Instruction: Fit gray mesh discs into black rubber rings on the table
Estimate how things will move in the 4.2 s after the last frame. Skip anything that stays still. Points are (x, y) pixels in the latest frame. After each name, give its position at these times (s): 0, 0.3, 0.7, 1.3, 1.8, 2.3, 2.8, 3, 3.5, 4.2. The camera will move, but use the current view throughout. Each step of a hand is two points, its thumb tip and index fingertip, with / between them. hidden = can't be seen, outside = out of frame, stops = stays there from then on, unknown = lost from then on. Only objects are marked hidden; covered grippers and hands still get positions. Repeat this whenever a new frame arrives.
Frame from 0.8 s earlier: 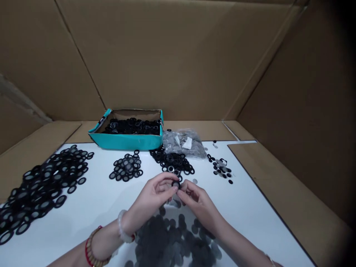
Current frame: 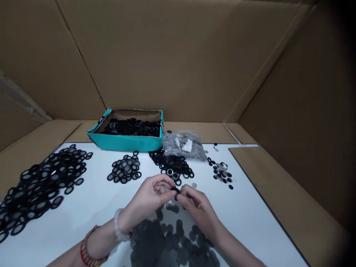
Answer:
black rubber ring with gray mesh disc: (176, 192) (179, 189) (181, 190) (190, 205) (183, 198) (181, 197) (178, 197) (179, 195) (175, 202) (164, 225)
left hand: (179, 191)/(175, 188) (179, 189)/(179, 185) (178, 189)/(177, 182) (170, 206)/(191, 212) (182, 199)/(183, 189) (180, 196)/(181, 188) (180, 197)/(179, 192) (181, 194)/(182, 189) (178, 205)/(176, 198) (170, 234)/(168, 215)
right hand: (178, 193)/(186, 205) (180, 189)/(187, 200) (187, 193)/(185, 200) (197, 201)/(189, 202) (188, 198)/(190, 203) (186, 201)/(187, 204) (183, 200)/(185, 205) (183, 197)/(185, 203) (179, 204)/(183, 212) (165, 231)/(175, 243)

